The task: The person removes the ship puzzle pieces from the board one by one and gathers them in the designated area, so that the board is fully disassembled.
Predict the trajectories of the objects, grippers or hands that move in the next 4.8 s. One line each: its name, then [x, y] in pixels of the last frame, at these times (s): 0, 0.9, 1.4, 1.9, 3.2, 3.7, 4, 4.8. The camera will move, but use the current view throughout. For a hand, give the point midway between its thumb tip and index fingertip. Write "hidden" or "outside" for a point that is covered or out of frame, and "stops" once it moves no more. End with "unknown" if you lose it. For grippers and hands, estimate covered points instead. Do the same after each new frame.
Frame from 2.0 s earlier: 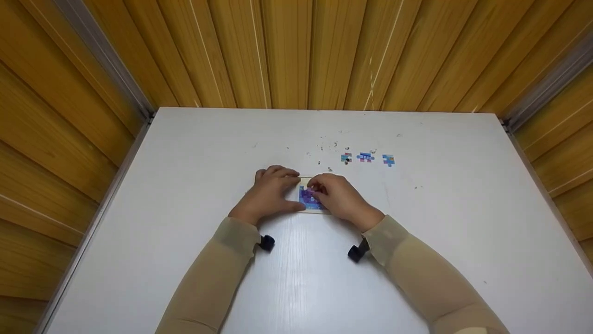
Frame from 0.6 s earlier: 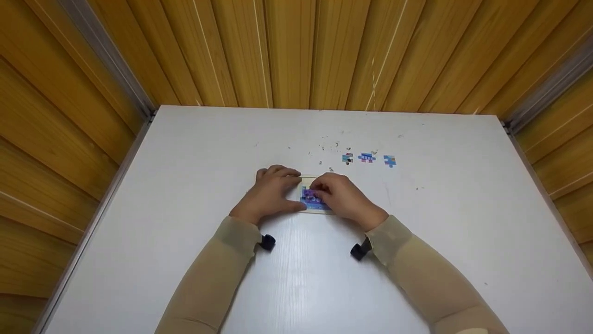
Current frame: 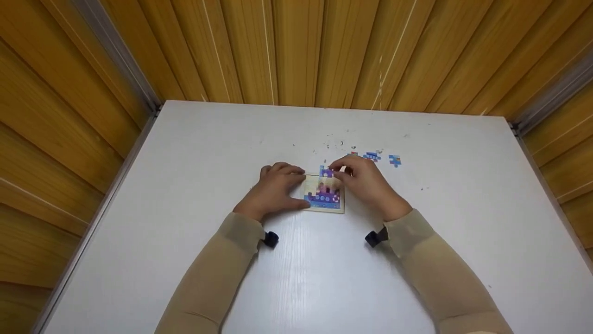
purple and blue puzzle piece: [326, 172] [354, 166] [353, 173] [354, 174] [353, 174] hidden hidden [354, 173]
right hand: [337, 175] [366, 168] [363, 175] [363, 176] [361, 175] [340, 174] [329, 185] [326, 191]

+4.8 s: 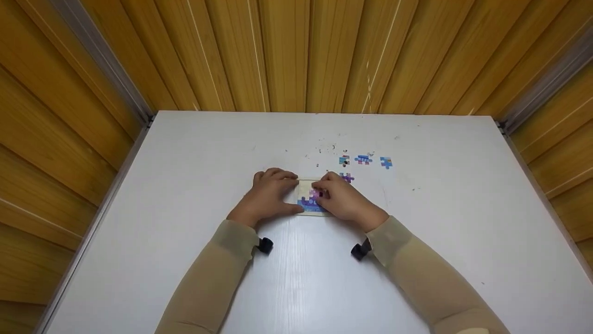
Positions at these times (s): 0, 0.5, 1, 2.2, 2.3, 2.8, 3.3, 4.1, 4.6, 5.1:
pink and purple puzzle piece: [314, 195] [315, 194] [315, 195] [316, 194] [315, 195] [315, 193] [313, 190] [348, 173] [359, 169] [365, 172]
right hand: [319, 195] [319, 196] [319, 195] [319, 197] [319, 197] [320, 202] [320, 197] [357, 183] [367, 180] [373, 181]

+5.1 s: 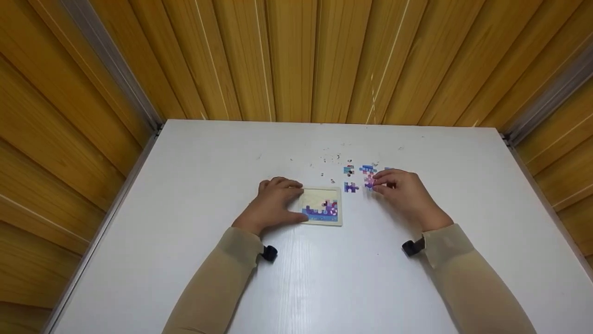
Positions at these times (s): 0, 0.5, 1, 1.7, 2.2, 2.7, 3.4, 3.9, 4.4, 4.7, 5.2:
right hand: [378, 191] [379, 193] [379, 195] [379, 194] [368, 192] [357, 185] [338, 193] [334, 201] [332, 210] stops

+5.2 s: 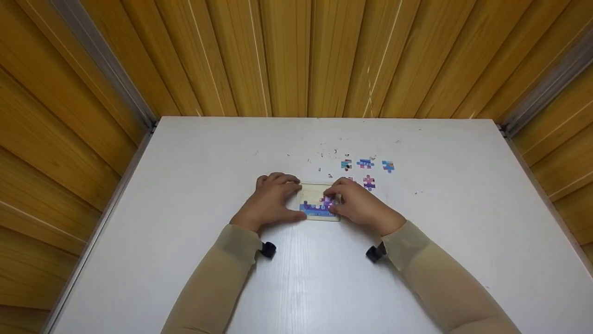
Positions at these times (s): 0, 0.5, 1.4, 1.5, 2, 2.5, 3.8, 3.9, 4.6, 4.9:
purple puzzle piece with lifebuoy part: [328, 200] [328, 200] [328, 200] [328, 200] [334, 194] [363, 179] [390, 178] [391, 179] stops
right hand: [331, 205] [331, 205] [331, 204] [331, 203] [340, 197] [365, 183] [396, 182] [397, 183] [397, 188] [396, 189]

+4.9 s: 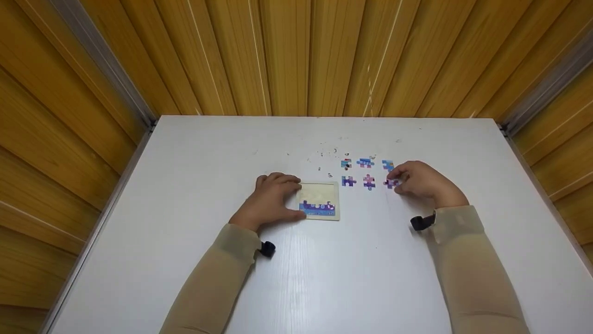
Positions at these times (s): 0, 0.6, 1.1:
right hand: [396, 188] [394, 178] [378, 159]

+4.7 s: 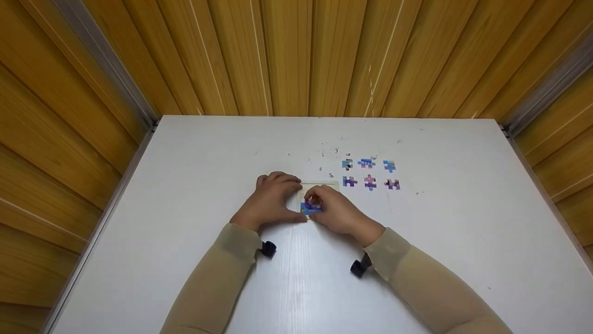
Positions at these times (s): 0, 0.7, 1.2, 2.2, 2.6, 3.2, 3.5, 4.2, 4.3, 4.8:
blue corner puzzle piece: [306, 208] [306, 208] [307, 205] [337, 187] [348, 188] [349, 194] stops
right hand: [313, 211] [313, 210] [314, 207] [347, 196] [357, 197] [359, 204] stops

